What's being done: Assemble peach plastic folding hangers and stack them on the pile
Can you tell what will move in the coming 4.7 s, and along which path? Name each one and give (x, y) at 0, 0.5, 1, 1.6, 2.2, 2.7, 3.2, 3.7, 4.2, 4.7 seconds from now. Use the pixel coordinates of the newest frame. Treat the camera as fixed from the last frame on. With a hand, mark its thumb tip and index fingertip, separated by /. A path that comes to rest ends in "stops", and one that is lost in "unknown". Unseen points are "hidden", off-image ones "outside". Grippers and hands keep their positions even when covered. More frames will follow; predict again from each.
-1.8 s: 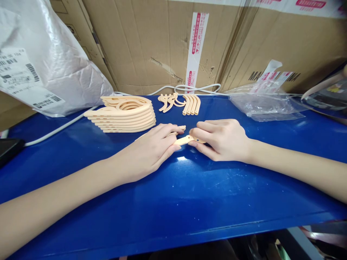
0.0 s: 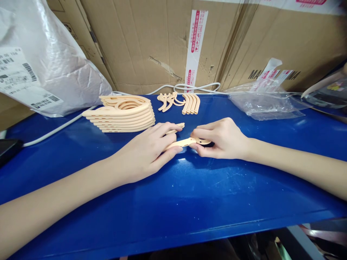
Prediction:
peach folding hanger: (178, 139) (178, 141) (173, 156) (178, 154) (176, 156) (175, 155) (174, 150) (179, 140) stops
left hand: (182, 148)/(178, 150) (180, 143)/(175, 148) (166, 144)/(175, 139) (178, 142)/(175, 135) (175, 140)/(173, 134) (175, 138)/(174, 135) (175, 131)/(172, 134) (170, 134)/(177, 134) (165, 138)/(178, 130) (168, 140)/(178, 132)
right hand: (192, 145)/(197, 144) (191, 149)/(201, 148) (198, 179)/(200, 174) (185, 160)/(186, 143) (198, 161)/(181, 172) (195, 192)/(186, 176) (194, 170)/(179, 163) (199, 137)/(190, 144) (197, 134)/(189, 133) (196, 134)/(187, 131)

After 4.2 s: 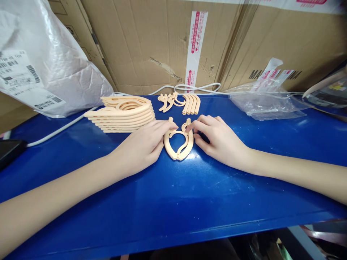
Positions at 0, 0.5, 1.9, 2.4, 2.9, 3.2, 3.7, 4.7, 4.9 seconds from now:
peach folding hanger: (178, 141) (179, 142) (181, 138) (182, 139) (181, 142) (128, 78) (118, 93) (120, 97) (119, 98)
left hand: (165, 138)/(178, 131) (168, 140)/(178, 133) (180, 152)/(180, 120) (182, 154)/(180, 121) (183, 155)/(186, 118) (129, 96)/(133, 61) (115, 99)/(118, 79) (120, 101)/(123, 84) (108, 110)/(112, 81)
right hand: (197, 134)/(189, 133) (196, 135)/(186, 132) (193, 122)/(205, 136) (192, 124)/(203, 138) (198, 119)/(197, 140) (200, 121)/(191, 129) (193, 140)/(184, 129) stops

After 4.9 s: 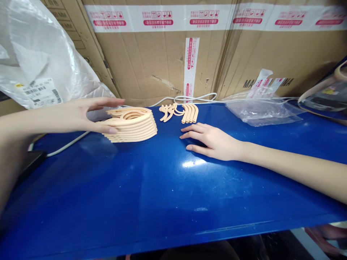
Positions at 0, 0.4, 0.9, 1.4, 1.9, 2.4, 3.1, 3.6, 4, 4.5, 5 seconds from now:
left hand: (119, 126)/(122, 102) (110, 134)/(115, 107) (110, 132)/(115, 109) (109, 130)/(114, 107) (110, 131)/(116, 107) (107, 112)/(112, 106) (115, 113)/(114, 110) (116, 115)/(116, 110) (120, 114)/(116, 110) (113, 104)/(110, 97) (177, 154)/(186, 136)

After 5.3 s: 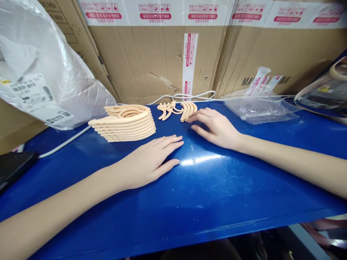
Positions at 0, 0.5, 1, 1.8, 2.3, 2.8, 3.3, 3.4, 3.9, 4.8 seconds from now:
pair of long peach hanger arms: (192, 109) (192, 111) (196, 109) (196, 111) (182, 150) (184, 148) (186, 150) (185, 150) (183, 151) (185, 153)
left hand: (179, 162)/(184, 144) (178, 162)/(184, 146) (178, 162)/(184, 147) (175, 160)/(186, 144) (171, 156)/(177, 148) (168, 155)/(181, 149) (174, 157)/(185, 150) (175, 157)/(183, 149) (172, 155)/(165, 154) (175, 162)/(164, 156)
right hand: (193, 129)/(188, 125) (194, 124)/(189, 119) (196, 120)/(196, 116) (203, 119)/(204, 114) (186, 155)/(188, 151) (193, 152)/(183, 149) (188, 155)/(189, 149) (189, 155)/(189, 149) (186, 144)/(186, 142) (172, 108)/(177, 110)

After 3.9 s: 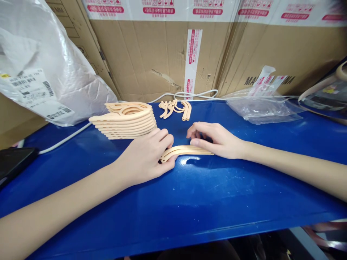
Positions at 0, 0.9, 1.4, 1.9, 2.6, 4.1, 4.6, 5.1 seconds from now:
pair of long peach hanger arms: (186, 150) (189, 153) (190, 155) stops
peach hanger hook: (178, 108) (175, 108) (176, 101) (173, 134) (174, 139) stops
short peach hanger end piece: hidden hidden hidden hidden hidden (162, 110) (167, 111) (169, 114)
left hand: (175, 153)/(168, 153) (178, 161)/(167, 155) (172, 163)/(162, 162) (172, 162)/(162, 161) (170, 161)/(159, 160) stops
right hand: (190, 143)/(189, 140) (175, 106)/(179, 108) (175, 100)/(182, 106) (173, 139)/(179, 142) (174, 119)/(174, 117) (169, 102)/(167, 100) (171, 104)/(167, 102) (172, 107)/(169, 107)

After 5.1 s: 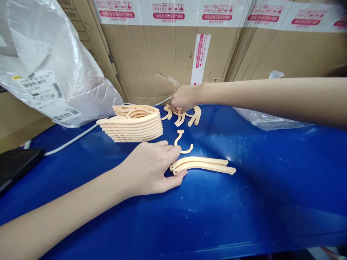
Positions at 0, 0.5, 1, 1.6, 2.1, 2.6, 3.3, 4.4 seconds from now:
short peach hanger end piece: (181, 118) (181, 120) (181, 120) (169, 108) (215, 129) (214, 142) (207, 146) (210, 139)
short peach hanger end piece: (177, 118) (177, 118) (177, 118) (170, 112) (204, 137) (210, 145) (206, 148) (206, 148)
left hand: (183, 169)/(170, 166) (192, 175)/(188, 152) (191, 163)/(184, 154) (191, 162)/(180, 154) (195, 163)/(187, 152) (201, 177)/(198, 147) (200, 173)/(199, 150) (199, 172)/(197, 146)
right hand: (181, 111)/(177, 110) (177, 114)/(173, 111) (180, 112)/(173, 109) (179, 105)/(180, 101) (223, 138)/(226, 141) (222, 142)/(221, 141) (217, 144)/(212, 141) (220, 140)/(215, 136)

